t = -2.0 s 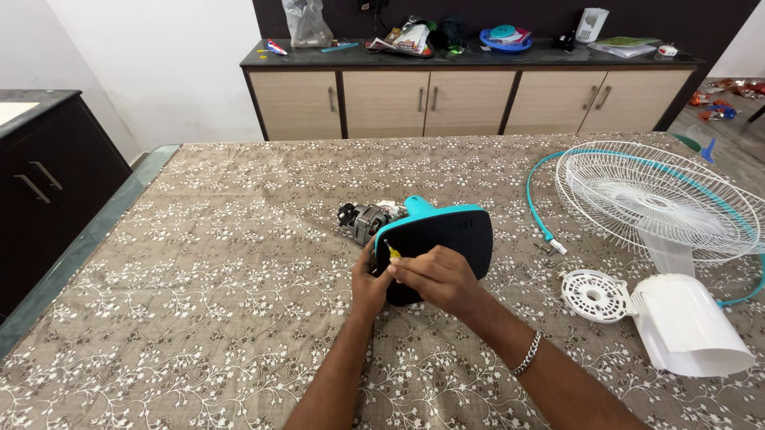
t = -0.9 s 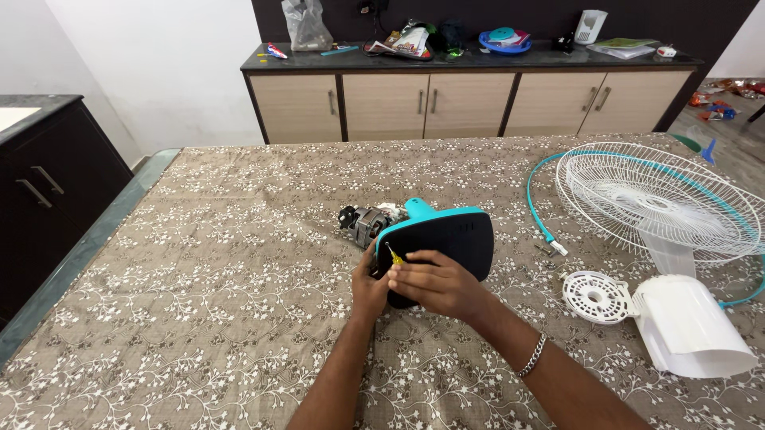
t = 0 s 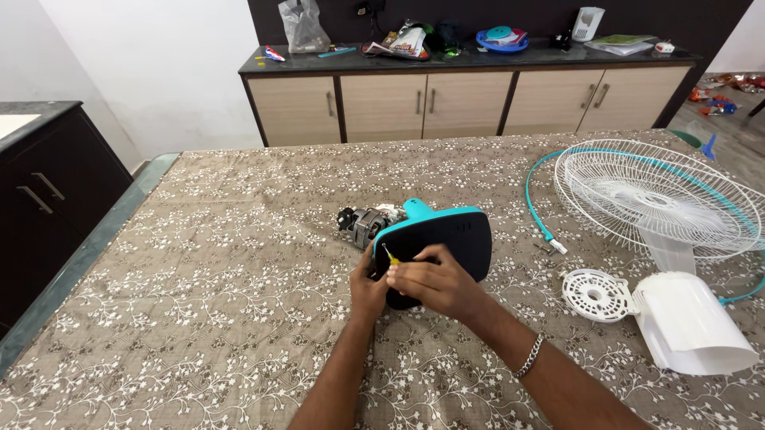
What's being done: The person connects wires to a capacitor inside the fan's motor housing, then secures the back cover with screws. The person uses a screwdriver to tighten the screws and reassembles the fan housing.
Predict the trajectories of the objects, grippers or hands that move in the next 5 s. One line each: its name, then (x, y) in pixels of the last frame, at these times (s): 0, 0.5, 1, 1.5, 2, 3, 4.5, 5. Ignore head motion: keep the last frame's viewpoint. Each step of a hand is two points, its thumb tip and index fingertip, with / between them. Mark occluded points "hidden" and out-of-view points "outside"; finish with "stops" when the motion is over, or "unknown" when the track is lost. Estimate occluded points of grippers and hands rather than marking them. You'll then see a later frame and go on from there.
teal and black fan base with motor: (433, 245) (435, 244) (425, 248) stops
yellow screwdriver: (394, 262) (474, 250) (533, 242) (533, 263) (531, 264) (509, 249) (499, 229) (512, 239)
small silver screw: hidden hidden hidden hidden hidden (488, 243) (476, 226) (476, 228)
left hand: (394, 266)/(379, 238) (400, 265)/(380, 236) (394, 262)/(381, 243) (385, 259)/(375, 246) (388, 257)/(374, 242) (467, 224)/(469, 213) (466, 223)/(468, 215) (476, 239)/(467, 219)
right hand: (402, 287)/(391, 279) (401, 283)/(404, 266) (511, 242)/(520, 242) (525, 266)/(526, 260) (528, 270)/(526, 262) (491, 245)/(486, 241) (477, 223)/(481, 230) (500, 234)/(492, 234)

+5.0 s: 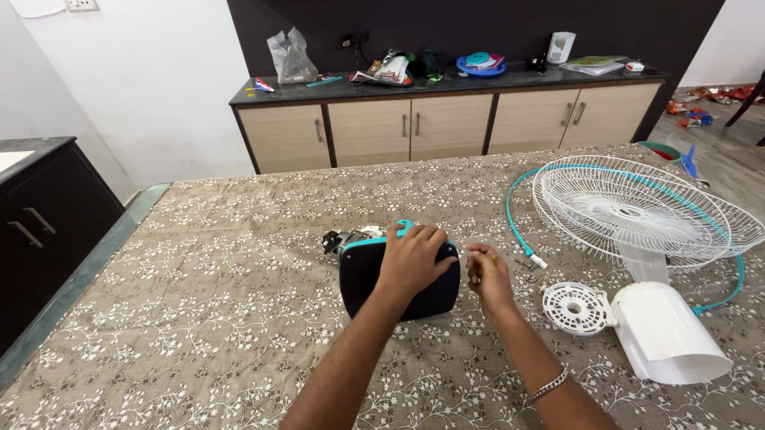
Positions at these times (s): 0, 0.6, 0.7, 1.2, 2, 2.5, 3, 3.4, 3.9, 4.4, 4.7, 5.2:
yellow screwdriver: (490, 257) (488, 269) (483, 273) (480, 279) (475, 264) (465, 264) (465, 263) (464, 265) (460, 264) (464, 264) stops
right hand: (478, 253)/(470, 252) (483, 274)/(488, 266) (479, 277)/(484, 270) (469, 278)/(477, 273) (463, 264)/(479, 254) (466, 278)/(462, 265) (461, 286)/(464, 274) (470, 285)/(467, 276) (461, 286)/(458, 281) stops

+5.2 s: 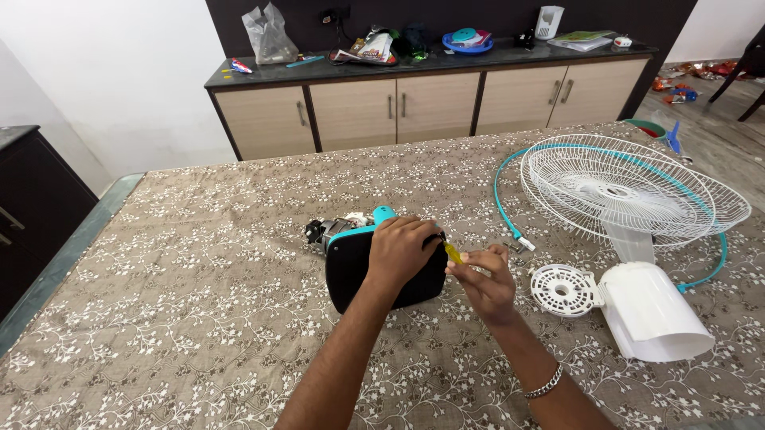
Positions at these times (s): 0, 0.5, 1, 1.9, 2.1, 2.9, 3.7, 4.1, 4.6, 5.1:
yellow screwdriver: (453, 253) (457, 251) (452, 249) (450, 249) (444, 250) (453, 249) (457, 248) (458, 247) (461, 248) (445, 240)
small silver screw: (441, 235) (443, 235) (445, 235) (442, 235) (440, 235) (441, 234) (443, 233) (445, 232) (438, 232) (423, 232)
left hand: (439, 239)/(434, 229) (439, 238)/(434, 229) (439, 239)/(434, 230) (437, 239)/(435, 231) (437, 238)/(436, 230) (437, 238)/(435, 229) (436, 238)/(434, 228) (435, 236)/(435, 228) (423, 242)/(428, 218) (402, 250)/(401, 215)
right hand: (451, 274)/(450, 269) (461, 269)/(458, 266) (462, 269)/(453, 261) (456, 271)/(451, 263) (440, 281)/(442, 274) (464, 269)/(454, 265) (470, 261)/(467, 254) (465, 265)/(469, 256) (461, 259)/(467, 241) (445, 249)/(453, 241)

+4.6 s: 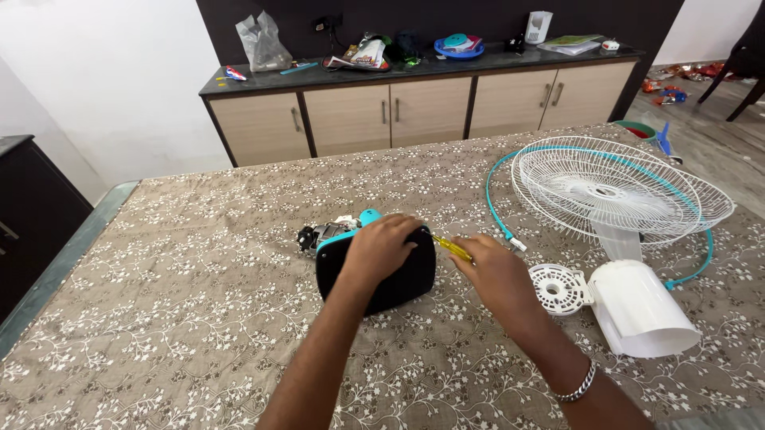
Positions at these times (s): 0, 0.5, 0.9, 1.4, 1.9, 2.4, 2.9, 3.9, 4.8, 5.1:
teal and black fan base with motor: (374, 259) (376, 261) (376, 260) (376, 261) (375, 261) (376, 260) (376, 261) (381, 249) (376, 234) (382, 233)
yellow screwdriver: (452, 247) (435, 240) (441, 240) (441, 240) (448, 247) (505, 240) (498, 258) (474, 255) (402, 292) (400, 294)
left hand: (415, 243)/(419, 219) (394, 251)/(393, 217) (394, 250)/(391, 216) (394, 251)/(392, 216) (394, 251)/(393, 217) (378, 249)/(359, 208) (350, 306)/(333, 281) (346, 278)/(338, 271) (358, 284)/(348, 269) (362, 287)/(351, 269)
right hand: (452, 258)/(457, 241) (436, 249)/(444, 241) (439, 246)/(446, 240) (447, 243)/(448, 262) (452, 240)/(444, 253) (495, 238)/(488, 239) (491, 271)/(492, 269) (458, 266)/(461, 265) (382, 299)/(378, 297) (381, 300)/(378, 301)

